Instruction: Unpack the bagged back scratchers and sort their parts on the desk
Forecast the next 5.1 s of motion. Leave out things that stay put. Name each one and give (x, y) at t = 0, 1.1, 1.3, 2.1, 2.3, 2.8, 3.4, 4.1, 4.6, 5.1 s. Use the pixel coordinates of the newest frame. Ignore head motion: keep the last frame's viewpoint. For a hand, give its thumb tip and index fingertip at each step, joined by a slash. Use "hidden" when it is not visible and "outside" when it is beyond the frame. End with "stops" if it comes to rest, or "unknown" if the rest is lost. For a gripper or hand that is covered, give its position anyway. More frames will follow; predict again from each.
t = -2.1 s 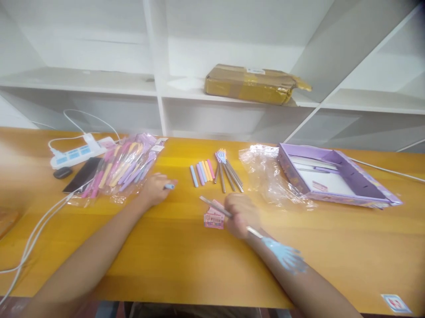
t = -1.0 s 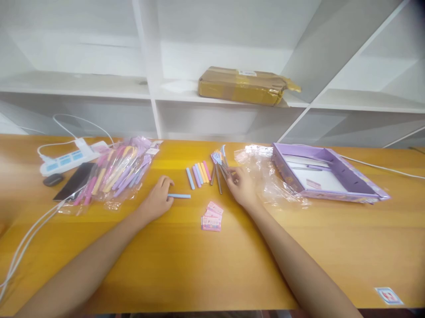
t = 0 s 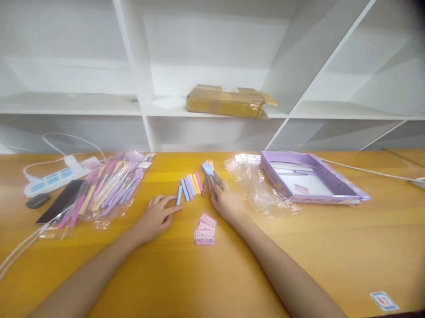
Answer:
blue handle sleeve: (179, 195) (180, 188) stops
purple-claw metal back scratcher: hidden hidden hidden (146, 199) (174, 219) (176, 236) (173, 231) (172, 227) stops
purple handle sleeve: hidden hidden hidden (129, 222) (150, 238) (157, 258) (153, 251) stops
pink label card: hidden hidden hidden (169, 173) (201, 200) (201, 205) (199, 205) (213, 206) (206, 224) (201, 220)
stack of pink label cards: (206, 231) (206, 231) (206, 231) (206, 231) (206, 231) (206, 231) (206, 231) (206, 231) (202, 227) (199, 223)
clear plastic bag: hidden hidden hidden (140, 208) (167, 226) (172, 240) (168, 232) (164, 236) stops
left hand: (170, 214)/(185, 208) (186, 198)/(182, 184) (178, 191)/(177, 182) (157, 189)/(160, 183) (190, 213)/(191, 205) (198, 223)/(201, 209) (195, 222)/(201, 210) (191, 216)/(195, 211) (190, 214)/(188, 215) (190, 214)/(189, 215)
right hand: (213, 190)/(212, 191) (218, 188)/(215, 191) (220, 189)/(217, 191) (220, 187)/(216, 184) (199, 205)/(200, 192) (207, 197)/(205, 194) (204, 202)/(203, 203) (212, 198)/(213, 203) (206, 232)/(203, 219) (206, 226)/(201, 216)

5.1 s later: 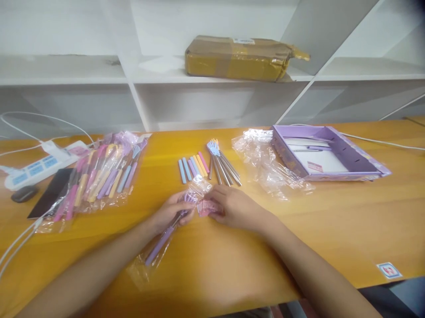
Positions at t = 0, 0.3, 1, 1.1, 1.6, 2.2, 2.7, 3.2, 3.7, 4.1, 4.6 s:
purple-claw metal back scratcher: (177, 218) (177, 219) (178, 218) (177, 218) (178, 218) (209, 213) (202, 203) (204, 203) (221, 216) (229, 227) (236, 229)
purple handle sleeve: (159, 246) (159, 246) (159, 247) (159, 246) (160, 246) (192, 229) (191, 217) (187, 221) (196, 217) (209, 222) (209, 219)
clear plastic bag: (169, 231) (169, 231) (169, 231) (168, 231) (169, 231) (249, 173) (268, 152) (276, 154) (259, 166) hidden hidden
left hand: (197, 204)/(195, 203) (196, 203)/(196, 202) (194, 203)/(197, 201) (194, 203)/(195, 202) (193, 204)/(198, 203) (198, 230)/(212, 231) (200, 235)/(211, 229) (196, 218)/(206, 222) (202, 221)/(204, 217) (207, 221)/(206, 224) (206, 219)/(194, 222)
right hand: (213, 213)/(208, 203) (209, 222)/(204, 201) (212, 226)/(203, 201) (213, 222)/(204, 205) (211, 218)/(201, 201) (267, 167)/(256, 184) (270, 153)/(260, 164) (280, 130)/(289, 135) (219, 214)/(224, 224) (211, 214)/(214, 232) (216, 212)/(229, 234)

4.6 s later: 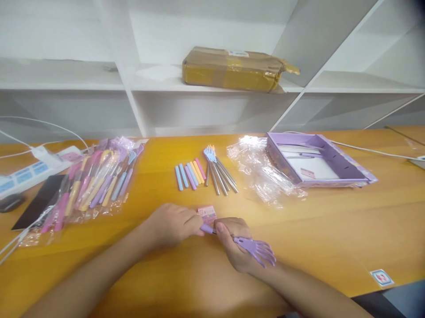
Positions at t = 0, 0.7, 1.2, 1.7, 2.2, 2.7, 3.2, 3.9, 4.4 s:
purple-claw metal back scratcher: (234, 239) (224, 239) (224, 238) (226, 241) (228, 238) (228, 219) (261, 155) (219, 172) (222, 178)
purple handle sleeve: (206, 229) (204, 231) (204, 227) (198, 226) (194, 220) (181, 205) (162, 179) (179, 183) (179, 183)
left hand: (203, 228)/(191, 231) (199, 227)/(191, 233) (198, 225)/(186, 229) (198, 227)/(186, 226) (192, 221)/(181, 222) (174, 198)/(168, 202) (166, 177)/(162, 163) (179, 189)/(181, 180) (178, 190)/(181, 179)
right hand: (213, 222)/(226, 245) (206, 222)/(214, 247) (209, 221)/(222, 243) (210, 224)/(224, 244) (210, 223)/(226, 241) (232, 215)/(245, 229) (252, 145)/(262, 158) (223, 160)/(218, 155) (223, 160)/(220, 161)

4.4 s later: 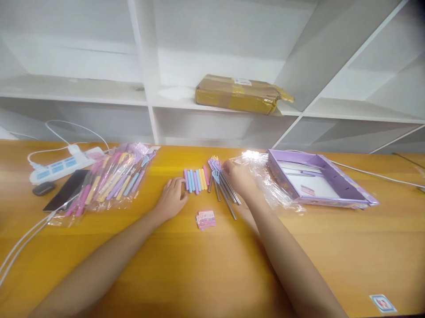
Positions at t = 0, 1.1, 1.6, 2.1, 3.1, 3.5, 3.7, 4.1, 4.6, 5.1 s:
purple-claw metal back scratcher: (224, 185) (232, 191) stops
blue-claw metal back scratcher: (141, 167) (140, 166) (154, 175) (150, 170) (192, 202) (195, 208) (193, 204) (190, 205) (189, 204) (182, 192)
blue handle sleeve: (132, 183) hidden (140, 196) (135, 196) hidden hidden hidden hidden hidden hidden
purple label card: hidden (152, 154) (169, 154) (167, 150) (210, 181) (213, 187) (213, 185) (210, 184) (211, 184) (227, 182)
clear plastic bag: hidden (141, 165) (156, 171) (153, 167) (197, 196) (201, 201) (198, 197) (195, 198) (196, 196) (192, 183)
bagged purple back scratcher: (140, 177) hidden (164, 167) (163, 179) (168, 185) stops
left hand: (183, 192)/(186, 183) (143, 175)/(144, 167) (152, 172)/(153, 168) (161, 166)/(154, 168) (210, 206)/(209, 198) (209, 212)/(199, 215) (208, 209)/(208, 194) (206, 208)/(206, 202) (203, 206)/(208, 183) (191, 192)/(192, 184)

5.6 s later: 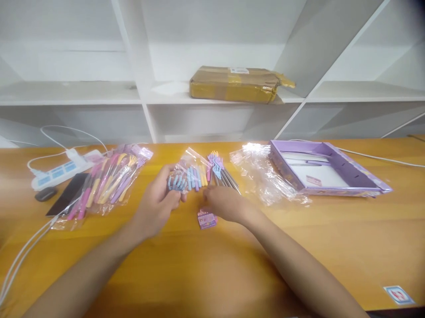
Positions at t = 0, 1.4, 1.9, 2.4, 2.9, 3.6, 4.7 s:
blue-claw metal back scratcher: (176, 185) (222, 184) (231, 194) (227, 220) (220, 222) (227, 223) (207, 182)
blue handle sleeve: hidden (210, 204) (212, 204) (213, 227) (210, 230) (210, 231) (195, 196)
clear plastic bag: (188, 169) (242, 143) (314, 122) (342, 120) (346, 67) hidden (259, 171)
left hand: (179, 191)/(184, 173) (204, 210)/(210, 219) (200, 204)/(210, 208) (209, 216)/(218, 238) (209, 228)/(208, 238) (211, 226)/(204, 241) (195, 197)/(200, 202)
right hand: (205, 209)/(208, 206) (239, 154)/(234, 160) (275, 153)/(250, 165) (284, 158)/(262, 165) (222, 196)/(220, 199) unknown

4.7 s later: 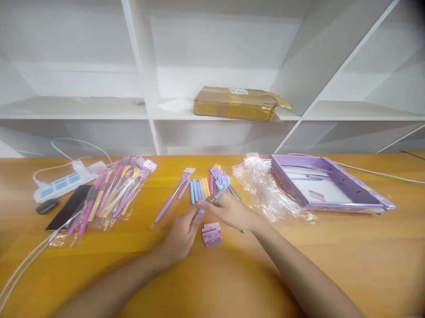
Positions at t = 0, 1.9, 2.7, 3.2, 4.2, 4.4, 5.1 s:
blue-claw metal back scratcher: (214, 197) (199, 312) (231, 190) (231, 190) (236, 190) stops
blue handle sleeve: (201, 211) (136, 187) (189, 192) (186, 198) (190, 198) stops
bagged purple back scratcher: (173, 196) (173, 196) (173, 196) (173, 196) (170, 187) (167, 201) (220, 278)
left hand: (201, 213)/(205, 217) (152, 178)/(137, 191) (183, 207)/(192, 198) (177, 207)/(190, 188) (169, 196)/(167, 187) (162, 207)/(162, 195) (184, 258)/(191, 268)
right hand: (198, 203)/(213, 219) (216, 302)/outside (231, 187)/(237, 189) (232, 184)/(236, 189) (234, 222)/(246, 234) (231, 222)/(241, 236) (211, 230)/(211, 215)

